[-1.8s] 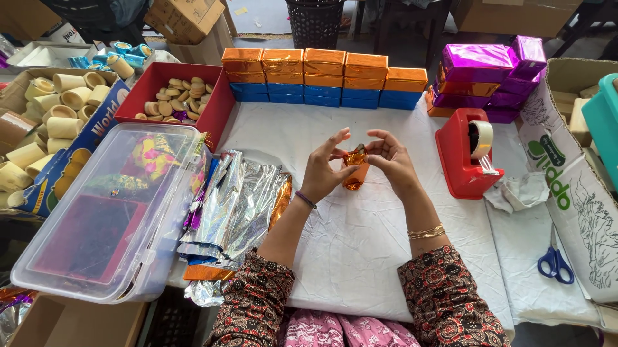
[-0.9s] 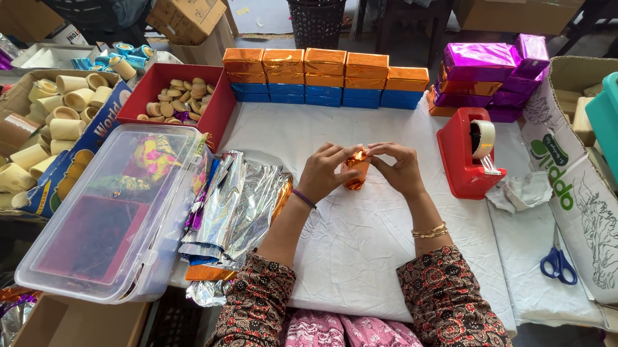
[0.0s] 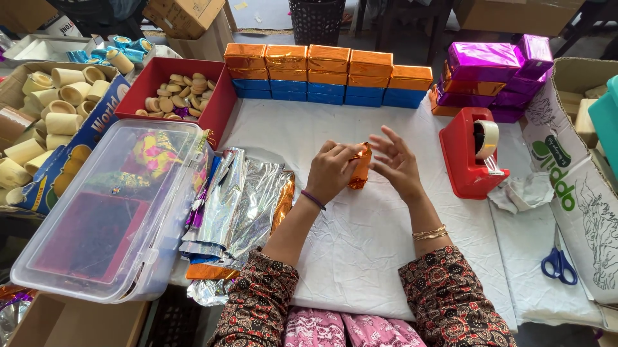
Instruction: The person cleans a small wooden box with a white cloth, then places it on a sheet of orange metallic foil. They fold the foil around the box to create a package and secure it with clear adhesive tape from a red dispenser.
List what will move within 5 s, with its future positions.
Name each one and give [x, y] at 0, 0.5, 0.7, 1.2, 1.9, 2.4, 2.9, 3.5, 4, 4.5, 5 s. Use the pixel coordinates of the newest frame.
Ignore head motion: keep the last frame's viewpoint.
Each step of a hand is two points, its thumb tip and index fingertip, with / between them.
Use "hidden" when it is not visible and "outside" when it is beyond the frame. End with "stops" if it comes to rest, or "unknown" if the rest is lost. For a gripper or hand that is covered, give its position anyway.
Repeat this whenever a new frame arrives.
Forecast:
left hand: [358, 160]/[362, 146] [351, 153]/[342, 133] [348, 153]/[348, 143] [353, 153]/[347, 147] [348, 151]/[356, 150] [353, 157]/[357, 151] [357, 155]/[361, 153] [355, 156]/[359, 153] [354, 154]/[357, 151] [357, 155]/[360, 152] [361, 161]/[363, 156]
right hand: [368, 164]/[382, 129] [365, 161]/[368, 148] [363, 163]/[367, 142] [374, 152]/[369, 150] [371, 150]/[369, 149] [367, 155]/[364, 148] [368, 155]/[364, 154] [375, 156]/[377, 144] [368, 163]/[372, 153] [371, 162]/[367, 158] [372, 160]/[367, 154]

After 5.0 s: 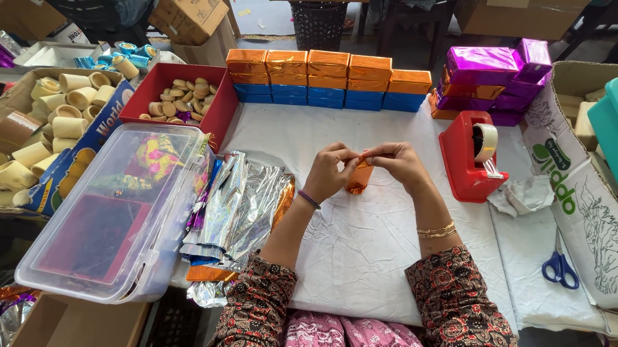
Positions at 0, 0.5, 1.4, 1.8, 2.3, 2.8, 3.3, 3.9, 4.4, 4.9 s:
strip of clear tape: hidden hidden hidden hidden hidden hidden hidden [496, 165] [499, 173] [483, 189]
left hand: [358, 161]/[360, 156] [358, 160]/[355, 146] [347, 159]/[350, 153] [350, 154]/[351, 155] [351, 158]/[355, 153] [362, 172]/[359, 161] [365, 168]/[363, 160] stops
right hand: [369, 160]/[365, 154] [368, 160]/[363, 156] [368, 160]/[361, 155] [365, 159]/[362, 154] [366, 159]/[363, 155] [368, 159]/[364, 156] [422, 141]/[420, 136] [502, 163]/[505, 165] [507, 178]/[536, 166] [485, 193]/[489, 186]

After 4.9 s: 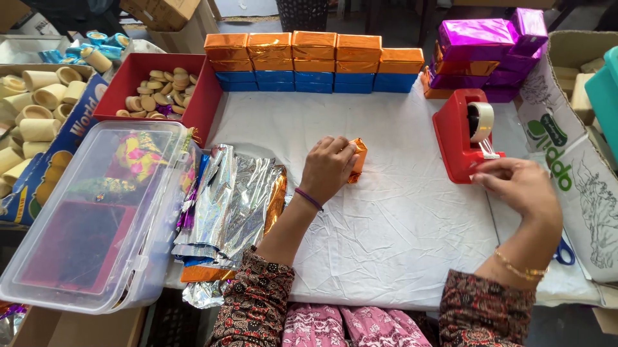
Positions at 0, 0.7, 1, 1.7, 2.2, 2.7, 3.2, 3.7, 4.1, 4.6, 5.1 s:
strip of clear tape: [474, 173] [355, 143] [357, 144] hidden hidden hidden hidden hidden hidden hidden hidden
right hand: [477, 178]/[480, 171] [361, 138]/[374, 121] [359, 140]/[373, 125] [369, 157]/[352, 129] [361, 165]/[359, 136] [428, 136]/[419, 132] [376, 130]/[381, 138] [500, 156]/[507, 158] [496, 150]/[496, 149] [499, 149]/[500, 147] [493, 166]/[507, 159]

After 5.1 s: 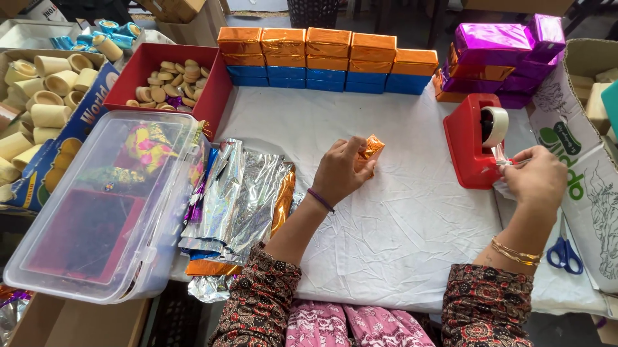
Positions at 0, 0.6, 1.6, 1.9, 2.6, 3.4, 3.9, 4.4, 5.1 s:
strip of clear tape: [503, 162] [400, 144] [371, 140] hidden hidden hidden hidden hidden hidden
left hand: [374, 160]/[364, 144] [374, 159]/[368, 145] [375, 157]/[369, 138] [373, 158]/[369, 138] [360, 155]/[356, 126] [352, 151]/[355, 146] [338, 131]/[328, 121] [344, 141]/[340, 120] [358, 147]/[358, 144]
right hand: [503, 169]/[518, 163] [403, 149]/[403, 145] [369, 139]/[383, 114] [374, 137]/[394, 108] [375, 168]/[379, 146] [363, 168]/[362, 145] [364, 164]/[367, 140] [363, 158]/[375, 130] [362, 160]/[370, 145]

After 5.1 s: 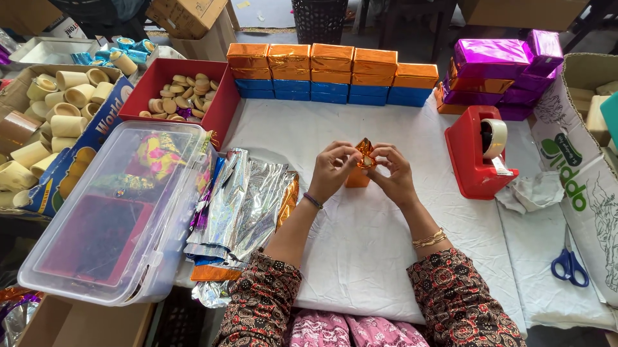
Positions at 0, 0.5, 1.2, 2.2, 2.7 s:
left hand: [359, 157]/[359, 155] [367, 172]/[363, 165] [360, 166]/[359, 159] [355, 160]/[352, 142] [355, 159]/[356, 148]

